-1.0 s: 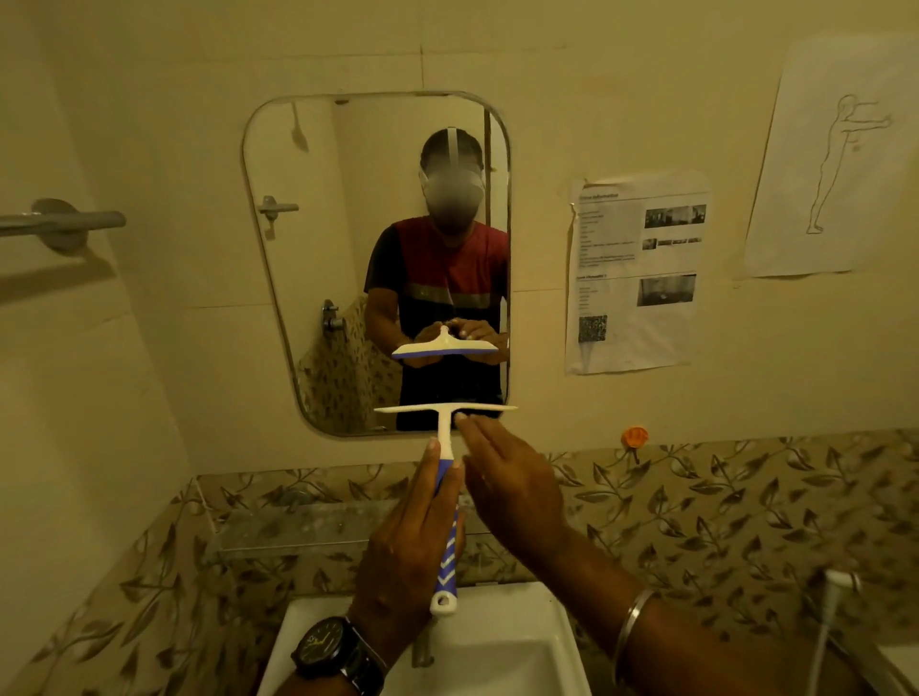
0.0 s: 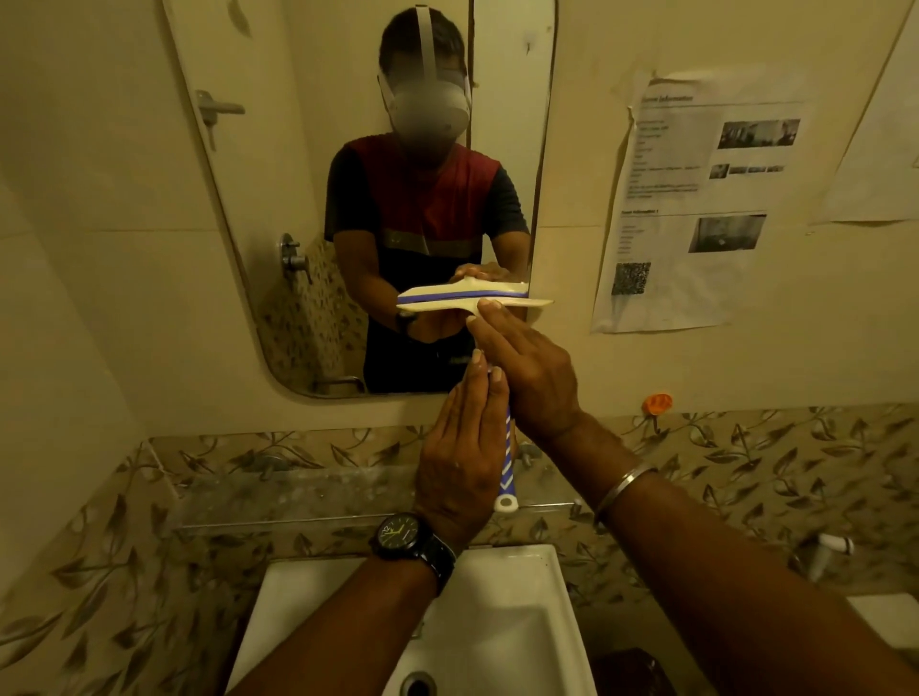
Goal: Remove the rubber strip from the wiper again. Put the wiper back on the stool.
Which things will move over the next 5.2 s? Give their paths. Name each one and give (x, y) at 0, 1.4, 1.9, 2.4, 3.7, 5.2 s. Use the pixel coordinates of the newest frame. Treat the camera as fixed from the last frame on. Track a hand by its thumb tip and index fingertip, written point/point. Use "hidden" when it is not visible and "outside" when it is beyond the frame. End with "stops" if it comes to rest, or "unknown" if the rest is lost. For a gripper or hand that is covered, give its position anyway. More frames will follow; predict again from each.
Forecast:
white and blue squeegee wiper: (492, 366) (485, 483) (472, 477) (459, 468) (431, 450) (397, 414)
left hand: (513, 417)/(488, 370) (499, 533)/(478, 480) (495, 548)/(474, 482) (479, 549)/(463, 477) (374, 464)/(395, 454) (316, 429)/(340, 417)
right hand: (478, 349)/(485, 315) (478, 464)/(476, 436) (479, 450)/(479, 417) (496, 410)/(486, 374) (526, 433)/(495, 432) (545, 436)/(519, 443)

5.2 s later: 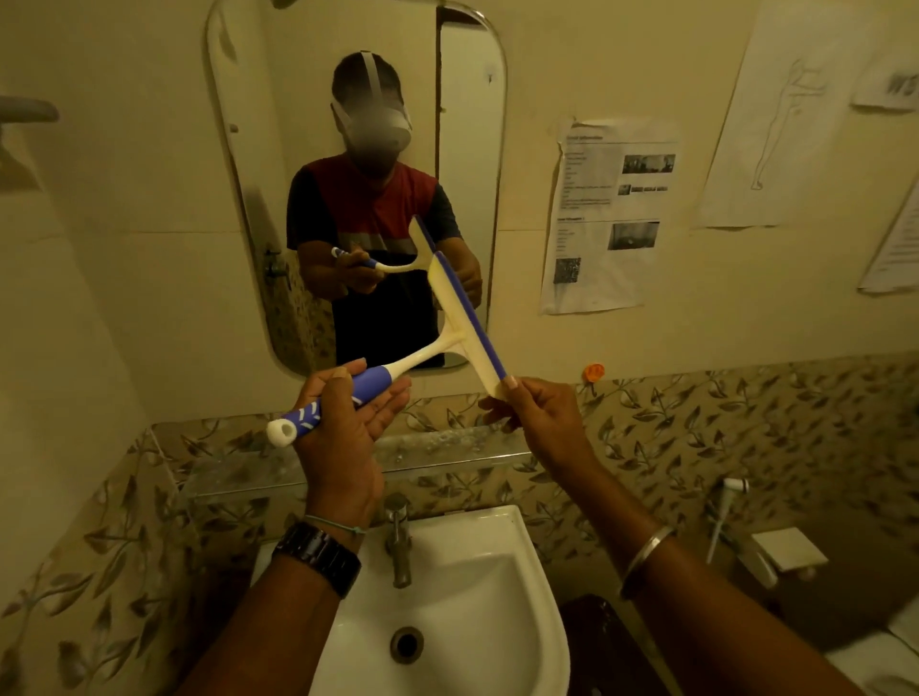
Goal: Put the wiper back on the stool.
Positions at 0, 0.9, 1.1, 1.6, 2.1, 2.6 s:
white and blue squeegee wiper: (402, 366) (658, 508) (680, 551) (643, 633) (609, 676) (603, 688)
left hand: (347, 374)/(360, 368) (681, 538)/(662, 487) (673, 574)/(672, 531) (650, 658)/(651, 645) outside outside
right hand: (511, 379)/(492, 389) (664, 477)/(654, 494) (670, 523)/(670, 532) (645, 639)/(645, 624) outside/(612, 681) outside

